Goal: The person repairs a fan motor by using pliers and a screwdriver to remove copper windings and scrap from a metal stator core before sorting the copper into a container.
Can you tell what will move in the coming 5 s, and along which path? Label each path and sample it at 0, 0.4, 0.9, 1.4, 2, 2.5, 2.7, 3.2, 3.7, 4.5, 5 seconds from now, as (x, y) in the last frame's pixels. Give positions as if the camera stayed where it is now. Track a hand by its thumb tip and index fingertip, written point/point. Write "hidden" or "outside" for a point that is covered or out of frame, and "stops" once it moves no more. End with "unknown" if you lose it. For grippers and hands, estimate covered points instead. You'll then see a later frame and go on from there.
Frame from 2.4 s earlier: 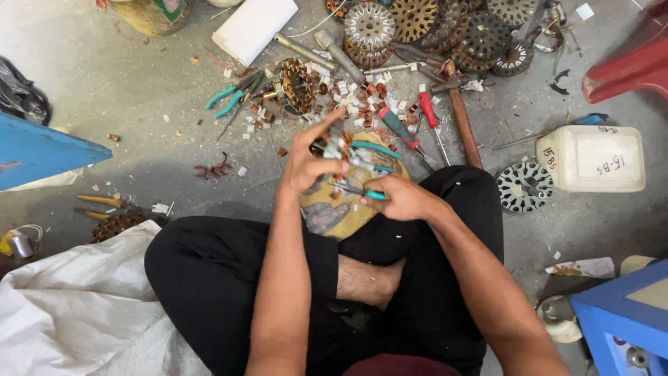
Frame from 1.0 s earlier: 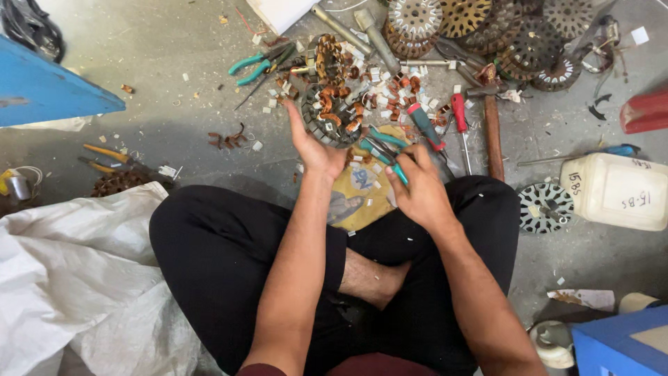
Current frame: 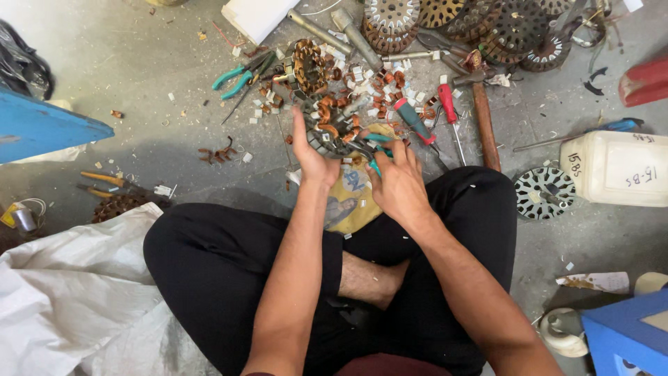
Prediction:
grey metal stator core with shaft: (328, 127) (336, 130) (313, 120) (307, 119) (318, 118) (335, 116) (352, 131) (293, 115) (305, 119) (316, 126) (311, 127)
teal-handled pliers: (369, 155) (369, 166) (399, 150) (381, 152) (370, 158) (370, 158) (372, 181) (374, 158) (355, 162) (363, 169) (364, 170)
left hand: (292, 109)/(326, 94) (343, 130)/(329, 87) (276, 94)/(303, 85) (268, 107)/(316, 91) (299, 113)/(316, 103) (338, 117)/(330, 77) (355, 141)/(361, 94) (270, 118)/(316, 107) (289, 116)/(323, 103) (295, 100)/(326, 103) (288, 121)/(320, 110)
right hand: (368, 170)/(376, 159) (360, 171)/(374, 178) (392, 157)/(406, 164) (392, 172)/(399, 160) (367, 168)/(375, 162) (362, 163)/(379, 170) (370, 190)/(389, 189) (387, 180)/(387, 166) (353, 175)/(361, 167) (355, 176)/(363, 179) (354, 172)/(369, 176)

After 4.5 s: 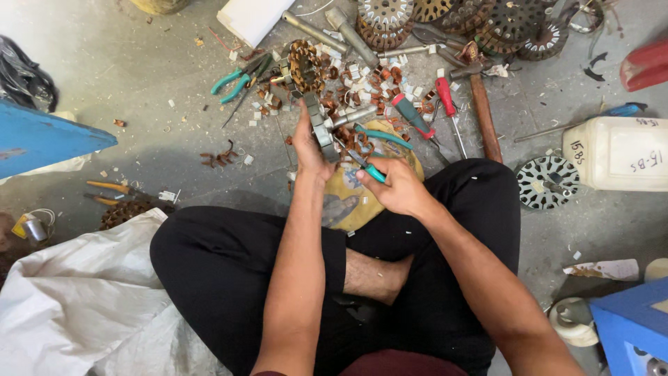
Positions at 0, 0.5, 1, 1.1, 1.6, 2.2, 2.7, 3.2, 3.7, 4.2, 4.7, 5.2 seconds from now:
grey metal stator core with shaft: (320, 127) (315, 128) (284, 135) (285, 135) (292, 128) (307, 131) (316, 131) (300, 130) (299, 133) (321, 128) (308, 128) (282, 128)
teal-handled pliers: (367, 167) (369, 169) (401, 150) (392, 152) (382, 151) (360, 166) (360, 162) (358, 160) (360, 161) (367, 166) (365, 173) (375, 164)
left hand: (299, 103)/(330, 105) (293, 123)/(324, 112) (283, 122)/(303, 104) (279, 123)/(302, 103) (282, 120)/(286, 101) (293, 115)/(319, 102) (295, 115)/(318, 104) (299, 115)/(314, 100) (289, 117)/(307, 102) (314, 109)/(334, 102) (311, 110)/(325, 111) (266, 122)/(280, 102)
right hand: (359, 174)/(367, 178) (359, 170)/(374, 175) (402, 148)/(399, 161) (395, 157)/(388, 170) (392, 171)/(399, 158) (360, 179)/(367, 168) (357, 174)/(366, 165) (363, 178)/(367, 165) (363, 181)/(368, 167) (356, 171)/(372, 171) (354, 180)/(367, 188) (378, 185)/(387, 175)

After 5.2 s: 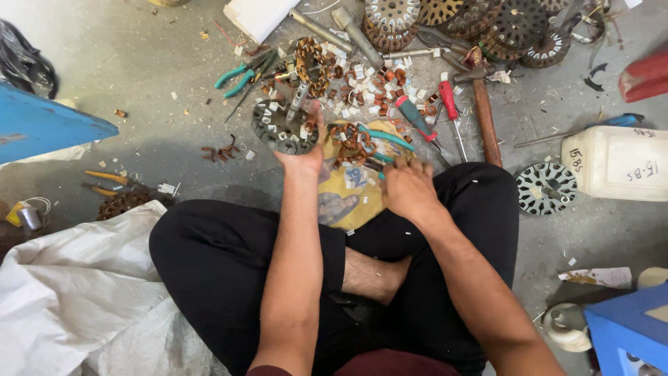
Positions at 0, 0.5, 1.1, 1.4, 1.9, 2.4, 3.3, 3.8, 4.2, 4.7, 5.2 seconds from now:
grey metal stator core with shaft: (285, 124) (311, 124) (322, 123) (317, 125) (320, 122) (350, 130) (276, 130) (281, 131) (281, 129) (296, 125) (352, 140)
teal-handled pliers: (378, 163) (366, 158) (370, 166) (366, 165) (364, 160) (376, 153) (421, 122) (375, 151) (386, 155) (498, 125) (495, 109)
left hand: (269, 117)/(284, 98) (305, 109)/(322, 99) (325, 106)/(344, 101) (299, 112)/(317, 98) (295, 106)/(309, 90) (341, 99)/(341, 103) (276, 114)/(283, 103) (268, 124)/(289, 110) (270, 121)/(290, 109) (295, 97)/(309, 74) (350, 111)/(357, 97)
right hand: (380, 184)/(389, 175) (366, 176)/(375, 164) (363, 173)/(374, 169) (355, 168)/(378, 177) (364, 167)/(366, 161) (394, 168)/(388, 158) (403, 130)/(405, 139) (370, 158)/(379, 160) (393, 173)/(398, 162) (484, 130)/(503, 130) (375, 137)/(371, 122)

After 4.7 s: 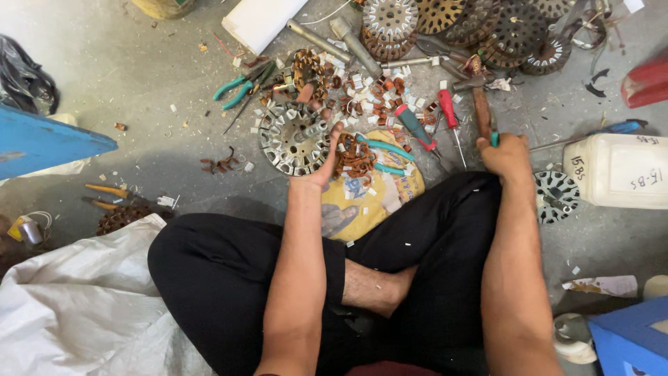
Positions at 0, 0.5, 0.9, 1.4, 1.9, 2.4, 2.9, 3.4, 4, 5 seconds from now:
grey metal stator core with shaft: (296, 139) (352, 153) (360, 168) (192, 181) (180, 173) (169, 174) stops
teal-handled pliers: (493, 134) (489, 119) stops
white roll of insulation paper: (262, 20) (262, 20) (262, 20) (262, 20) (262, 20) (262, 20) outside (105, 114) stops
copper-wound stator with shaft: (308, 75) (308, 75) (308, 75) (308, 75) (308, 75) (308, 75) (308, 75) (308, 75) (308, 75) (467, 87)
left hand: (295, 111)/(308, 88) (349, 124)/(355, 110) (358, 140)/(353, 135) (201, 165)/(193, 154) (182, 162)/(178, 147) (249, 135)/(236, 96) (239, 110)/(211, 56) (224, 88)/(201, 69) (215, 85)/(194, 66) (244, 103)/(231, 86)
right hand: (479, 139)/(498, 139) (375, 150)/(370, 135) (368, 174)/(367, 161) (386, 169)/(386, 149) (386, 163)/(386, 146) (374, 111)/(388, 107) outside outside outside (507, 86)/(495, 80)

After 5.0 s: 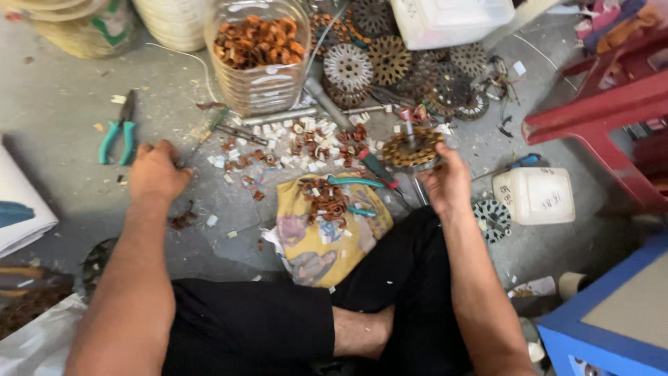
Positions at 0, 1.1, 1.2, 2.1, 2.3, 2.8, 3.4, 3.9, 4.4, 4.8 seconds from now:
copper-wound stator with shaft: (412, 149) (454, 160) stops
twisted strip of copper winding: (184, 218) (184, 218) (184, 218) (184, 218) (184, 218) (183, 217) (157, 213) (153, 195) (200, 69) (221, 61)
left hand: (188, 174)/(172, 157) (151, 221)/(145, 207) (150, 225)/(141, 212) (236, 71)/(230, 38) (158, 107)/(147, 103) (172, 231)/(168, 219) (166, 202)/(161, 206) (153, 177)/(155, 185) (184, 58)/(199, 69) (204, 46)/(213, 53)
right hand: (442, 148)/(430, 142) (234, 217)/(228, 201) (225, 207)/(220, 200) (248, 223)/(242, 217) (271, 70)/(274, 71) (211, 179)/(205, 160) (223, 168)/(208, 149) (226, 175)/(196, 160) (249, 109)/(246, 84) (210, 84)/(203, 48)

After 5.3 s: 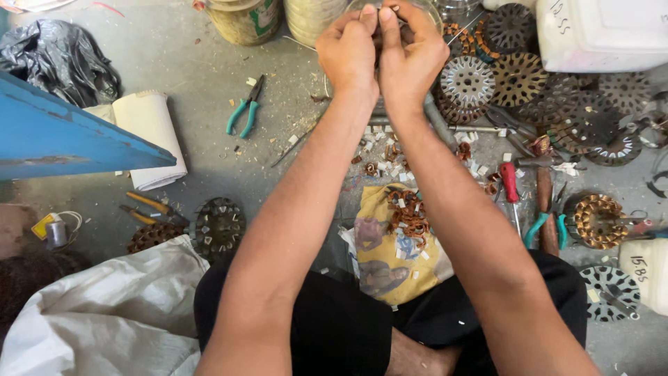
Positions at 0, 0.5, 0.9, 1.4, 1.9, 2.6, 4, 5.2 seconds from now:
left hand: (370, 8)/(376, 13) outside outside/(405, 11) (397, 168)/(392, 161) (290, 275)/(298, 278) (292, 112)/(284, 100) (349, 113)/(349, 100) (300, 96)/(294, 86)
right hand: (389, 9)/(392, 4) outside (417, 0)/(416, 9) (416, 183)/(402, 178) (509, 349)/(526, 354) (342, 134)/(334, 120) (355, 126)/(352, 115) (148, 196)/(134, 190)

